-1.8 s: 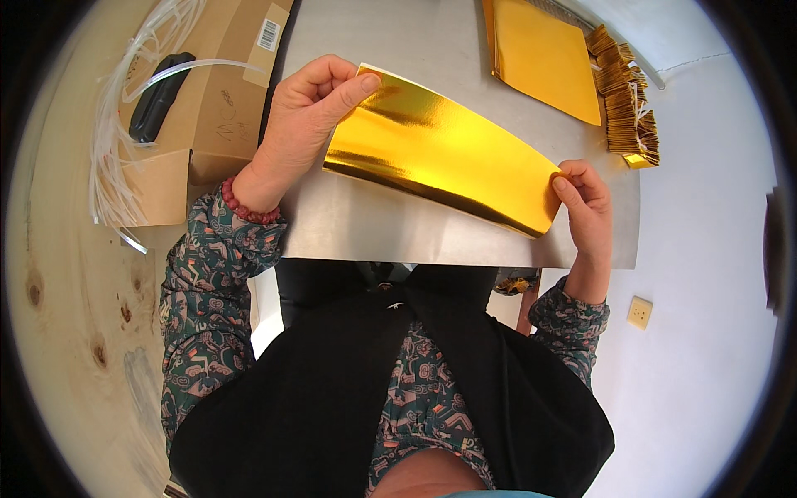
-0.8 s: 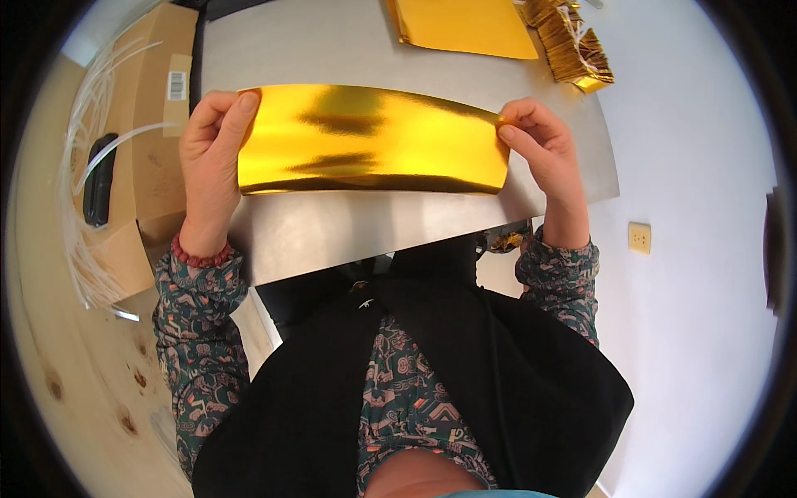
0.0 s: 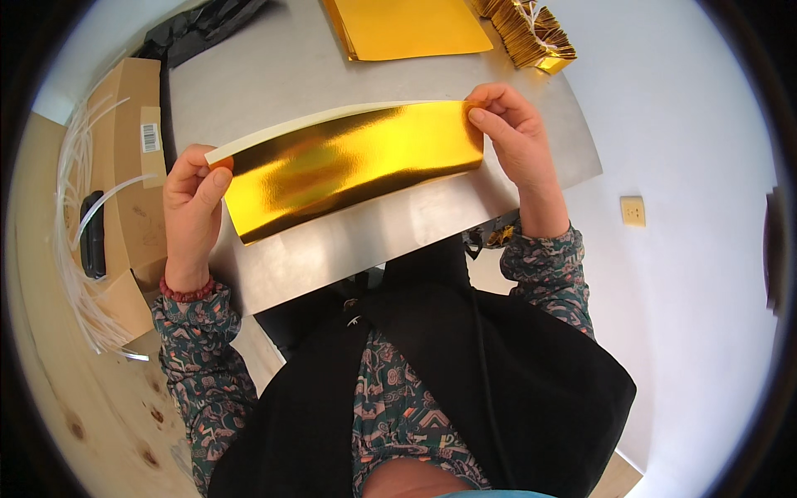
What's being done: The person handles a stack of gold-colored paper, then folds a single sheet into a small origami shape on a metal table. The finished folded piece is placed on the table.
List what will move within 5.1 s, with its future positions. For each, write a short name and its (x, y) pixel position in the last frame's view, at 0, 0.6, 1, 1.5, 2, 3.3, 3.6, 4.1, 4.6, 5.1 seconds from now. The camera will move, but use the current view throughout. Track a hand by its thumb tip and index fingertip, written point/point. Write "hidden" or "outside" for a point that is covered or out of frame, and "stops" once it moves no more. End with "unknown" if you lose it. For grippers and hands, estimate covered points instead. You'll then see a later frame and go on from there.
gold foil paper sheet: (354, 159) (356, 153) (353, 153) (354, 151) (353, 151) (359, 168) (361, 171) (367, 170) (358, 160) (352, 156)
left hand: (222, 173)/(221, 159) (229, 161)/(232, 149) (236, 156)/(240, 151) (238, 151)/(246, 151) (238, 149)/(246, 155) (260, 169)/(246, 184) (271, 177)/(271, 159) (286, 186)/(302, 167) (290, 181)/(298, 160) (289, 175)/(296, 144)
right hand: (472, 112)/(468, 102) (469, 108)/(467, 92) (472, 110)/(471, 96) (481, 110)/(479, 97) (480, 111)/(477, 97) (446, 117)/(447, 96) (440, 124)/(440, 97) (447, 116)/(441, 93) (301, 218)/(294, 175) (313, 249)/(306, 190)

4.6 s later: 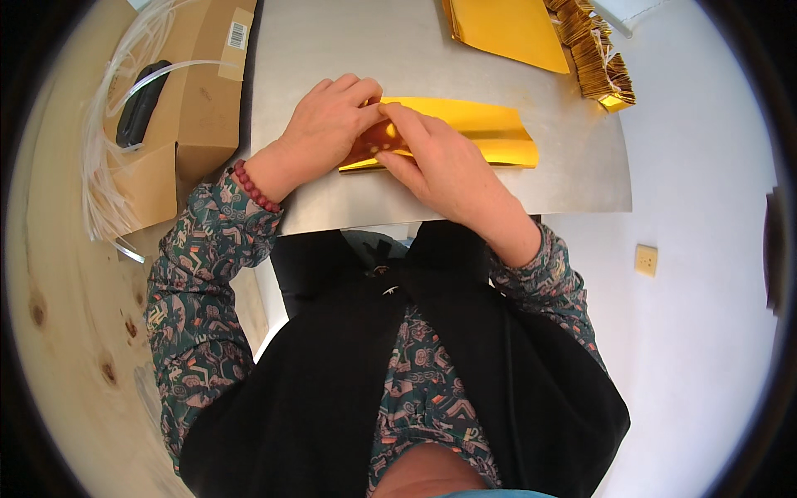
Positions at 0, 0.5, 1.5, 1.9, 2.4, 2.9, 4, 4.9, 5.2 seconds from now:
gold foil paper sheet: (448, 126) (439, 123) (413, 121) (413, 121) (411, 122) (413, 116) (425, 129) (399, 107) (399, 115)
left hand: (372, 127)/(386, 110) (371, 123)/(386, 97) (366, 117)/(380, 91) (400, 171)/(406, 119) (390, 207)/(382, 150) (337, 170)/(325, 141) (350, 145)/(367, 102) (325, 127)/(335, 113) (317, 115)/(305, 85)
right hand: (383, 160)/(386, 119) (374, 199)/(387, 140) (415, 126)/(410, 89) (413, 122)/(406, 86) (416, 119)/(408, 85) (415, 120)/(407, 86) (448, 194)/(463, 150) (484, 107)/(482, 93) (460, 79)/(455, 69)

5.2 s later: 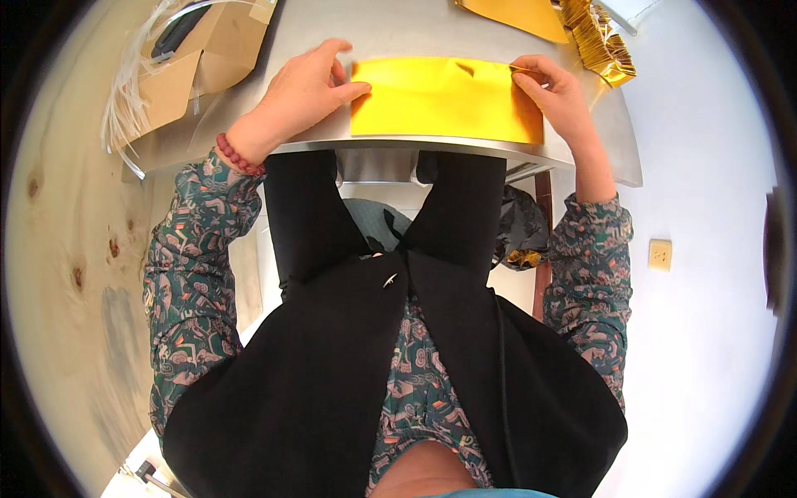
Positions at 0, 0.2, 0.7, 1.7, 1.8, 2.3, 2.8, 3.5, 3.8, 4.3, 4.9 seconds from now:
gold foil paper sheet: (448, 98) (447, 100) (435, 103) (443, 93) (443, 92) (443, 86) (445, 78) (444, 67) (456, 53) (438, 42) (453, 65)
left hand: (364, 82)/(357, 51) (370, 93)/(384, 66) (370, 120)/(377, 79) (358, 118)/(361, 75) (359, 118)/(361, 74) (359, 115)/(362, 72) (375, 107)/(372, 68) (374, 120)/(389, 104) (391, 84)/(393, 72) (402, 26)/(404, 16) (407, 22)/(406, 18)
right hand: (516, 75)/(513, 65) (511, 79)/(509, 68) (505, 94)/(504, 85) (535, 119)/(527, 100) (536, 118)/(528, 100) (529, 122)/(515, 108) (514, 126)/(509, 103) (457, 126)/(454, 97) (445, 91)/(446, 68) (476, 48)/(480, 32) (482, 34)/(485, 22)

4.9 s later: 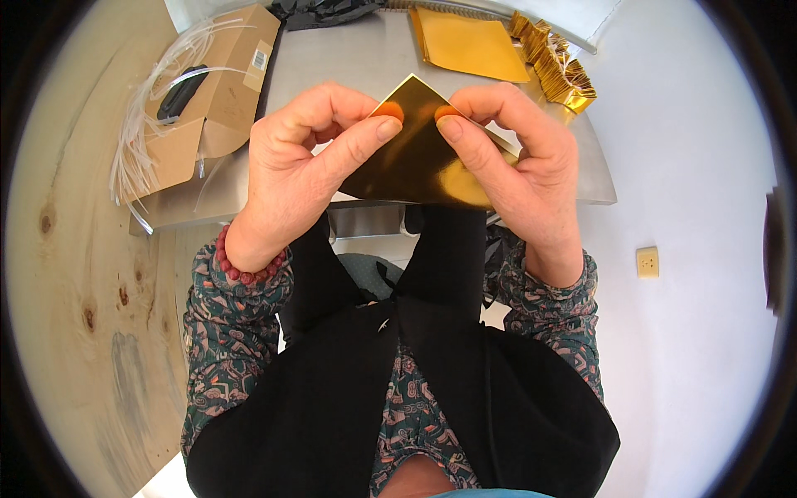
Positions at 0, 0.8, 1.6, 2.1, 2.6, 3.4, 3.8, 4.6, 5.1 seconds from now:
gold foil paper sheet: (423, 156) (435, 151) (429, 146) (436, 147) (437, 146) (423, 154) (426, 146) (431, 148) (430, 155)
left hand: (388, 126)/(387, 121) (380, 169)/(385, 137) (345, 140)/(358, 129) (364, 178)/(367, 152) (365, 186)/(368, 150) (359, 189)/(360, 155) (366, 185)/(367, 156) (387, 219)/(401, 169) (397, 254)/(411, 184)
right hand: (441, 128)/(443, 117) (466, 116)/(467, 105) (390, 191)/(392, 179) (394, 202)/(391, 186) (371, 157)/(371, 146) (484, 125)/(481, 109) (398, 207)/(399, 178) (424, 170)/(433, 172) (432, 170)/(436, 173)

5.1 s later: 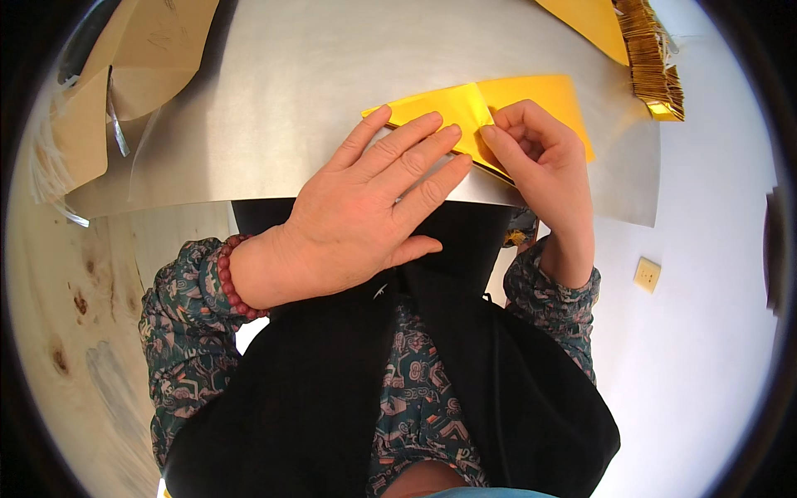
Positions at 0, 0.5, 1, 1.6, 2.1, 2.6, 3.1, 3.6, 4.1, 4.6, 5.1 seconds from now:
gold foil paper sheet: (496, 117) (491, 121) (489, 121) (496, 120) (499, 119) (489, 117) (462, 108) (458, 79) (438, 76) (414, 77) (431, 72)
left hand: (419, 240)/(464, 164) (409, 260)/(457, 170) (398, 259)/(448, 172) (388, 251)/(441, 174) (398, 252)/(443, 170) (407, 248)/(414, 135) (403, 211)/(382, 113) (383, 158)/(368, 83) (359, 134)/(351, 63) (338, 181)/(349, 97) (286, 130)/(288, 61)
right hand: (488, 131)/(492, 135) (488, 133)/(495, 139) (486, 134)/(494, 140) (494, 133)/(497, 138) (492, 131)/(498, 133) (480, 128)/(487, 128) (464, 107)/(479, 107) (366, 114)/(356, 76) (375, 130)/(350, 83) (397, 173)/(361, 111) (406, 173)/(373, 119)

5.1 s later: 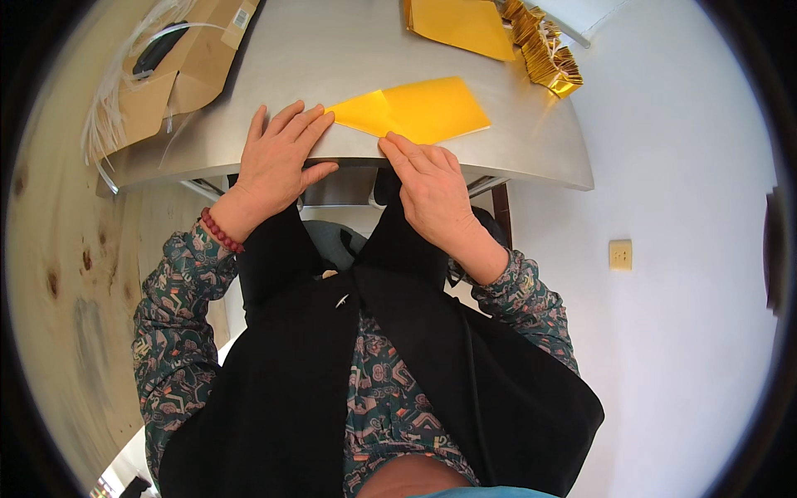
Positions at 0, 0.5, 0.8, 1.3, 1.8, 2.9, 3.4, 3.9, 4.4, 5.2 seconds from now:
gold foil paper sheet: (413, 111) (396, 97) (366, 101) (392, 114) (396, 123) (413, 106) (418, 109) stops
left hand: (326, 164)/(328, 115) (330, 169)/(348, 148) (413, 180)/(428, 167) (421, 202)/(432, 176) (341, 157)/(343, 127) (414, 190)/(424, 133) (421, 195)/(427, 130) (416, 200)/(429, 136) (413, 212)/(430, 142) (408, 216)/(428, 142)
right hand: (412, 182)/(385, 141) (400, 145)/(401, 142) (403, 123)/(409, 128) (406, 127)/(414, 102) (396, 170)/(408, 118) (430, 129)/(440, 133) (437, 131)/(446, 134) stops

